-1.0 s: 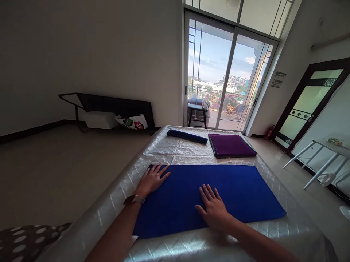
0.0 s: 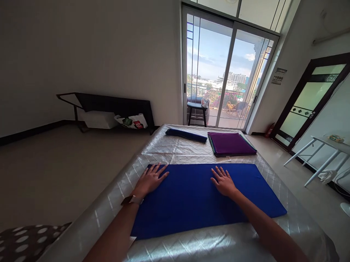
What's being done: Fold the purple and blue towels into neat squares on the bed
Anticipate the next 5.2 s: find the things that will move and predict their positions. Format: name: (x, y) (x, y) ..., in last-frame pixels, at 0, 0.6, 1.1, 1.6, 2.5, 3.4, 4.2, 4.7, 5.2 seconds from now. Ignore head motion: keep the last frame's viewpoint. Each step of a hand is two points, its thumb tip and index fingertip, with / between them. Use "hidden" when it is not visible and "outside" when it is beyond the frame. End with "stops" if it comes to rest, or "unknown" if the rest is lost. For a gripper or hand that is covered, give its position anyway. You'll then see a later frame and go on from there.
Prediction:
blue towel with white tag: (200, 195) (200, 195) (200, 195) (200, 195) (200, 195) (202, 192) (176, 197) stops
left hand: (166, 174)/(166, 164) (166, 174)/(165, 164) (162, 170)/(159, 164) (161, 171)/(158, 164) (214, 180)/(212, 179) (278, 208)/(279, 209) (129, 226)/(130, 226) (118, 231)/(119, 228) (115, 223)/(120, 225)
right hand: (211, 177)/(211, 168) (249, 168)/(252, 163) (234, 166)/(234, 160) (236, 168)/(237, 162) (253, 163)/(248, 161) (252, 165)/(252, 163) (167, 154)/(162, 152) (152, 166)/(150, 164) (174, 152)/(169, 151)

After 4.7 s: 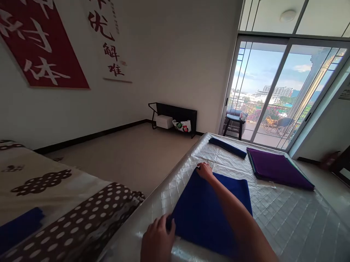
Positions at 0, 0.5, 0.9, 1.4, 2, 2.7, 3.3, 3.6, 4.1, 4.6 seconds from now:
blue towel with white tag: (211, 211) (216, 211) (250, 208) (297, 238) (312, 236) outside (246, 232) (247, 232) (249, 236) outside
left hand: (172, 220)/(171, 217) (174, 213)/(174, 215) (213, 184)/(199, 177) (263, 159)/(227, 151) (246, 160)/(229, 150) outside (205, 226)/(204, 225) (200, 232)/(200, 230) (205, 235)/(201, 227) (205, 243)/(198, 227)
right hand: (197, 169)/(196, 167) (223, 163)/(218, 161) (309, 172)/(300, 167) outside outside unknown

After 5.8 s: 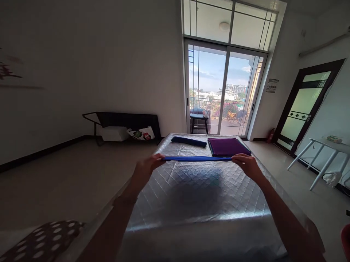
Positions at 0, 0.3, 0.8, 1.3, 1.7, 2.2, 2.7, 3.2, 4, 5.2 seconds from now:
blue towel with white tag: (197, 159) (200, 178) (199, 183) stops
left hand: (163, 155)/(164, 158) (173, 194)/(170, 195) (164, 201)/(166, 202) (204, 194)/(205, 189) (198, 195)/(194, 184) (181, 200)/(176, 189) (214, 175)/(214, 169) (182, 173)/(177, 168) (205, 173)/(205, 168) (186, 167)/(183, 163)
right hand: (232, 160)/(229, 159) (228, 191)/(225, 194) (230, 201)/(226, 204) (215, 190)/(217, 181) (215, 190)/(217, 180) (214, 175)/(216, 168) (215, 176)/(216, 169) (214, 172)/(216, 166) (214, 167)/(215, 162) (213, 168)/(216, 163)

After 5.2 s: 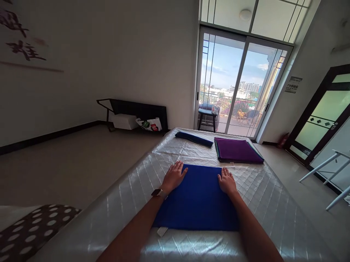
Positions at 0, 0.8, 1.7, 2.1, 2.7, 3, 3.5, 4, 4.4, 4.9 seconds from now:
left hand: (188, 169)/(185, 163) (183, 173)/(177, 166) (212, 192)/(211, 180) (190, 197)/(187, 186) unknown
right hand: (218, 174)/(222, 167) (219, 174)/(222, 167) (222, 189)/(224, 179) (222, 188)/(224, 179) (219, 206)/(223, 193) (220, 210)/(221, 194) (219, 209)/(223, 195) (223, 213)/(222, 200) (232, 227)/(225, 230) (233, 226)/(226, 228)

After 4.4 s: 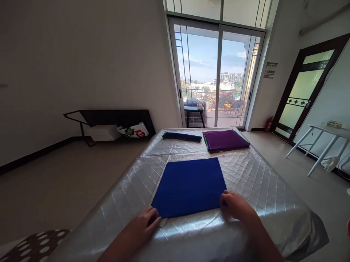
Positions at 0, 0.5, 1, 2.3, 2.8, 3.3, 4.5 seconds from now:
blue towel with white tag: (191, 186) (191, 185) (191, 184) (191, 197) (206, 215) (228, 212) (224, 138)
left hand: (161, 216)/(157, 224) (155, 219)/(158, 218) (157, 218)/(156, 218) (126, 220)/(137, 206) (115, 194)/(121, 193) (160, 197)/(168, 204) (209, 146)/(212, 146)
right hand: (225, 204)/(220, 208) (226, 203)/(220, 206) (223, 188)/(220, 189) (245, 184)/(239, 177) (290, 188)/(278, 181) (269, 151)/(266, 147) (246, 145)/(243, 145)

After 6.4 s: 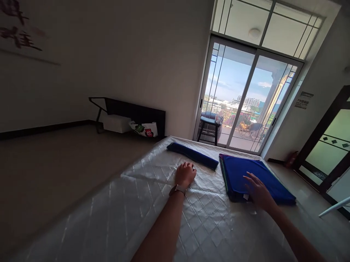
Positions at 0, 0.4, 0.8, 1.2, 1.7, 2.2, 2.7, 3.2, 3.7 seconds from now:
dark blue towel: (193, 155) (190, 154) (192, 163) outside outside outside hidden hidden hidden
left hand: (194, 169)/(193, 166) (194, 168)/(194, 167) (192, 159)/(194, 160) (191, 183)/(195, 179) outside unknown
right hand: (247, 184)/(242, 176) (209, 165)/(211, 158) (200, 183)/(200, 182) outside outside unknown

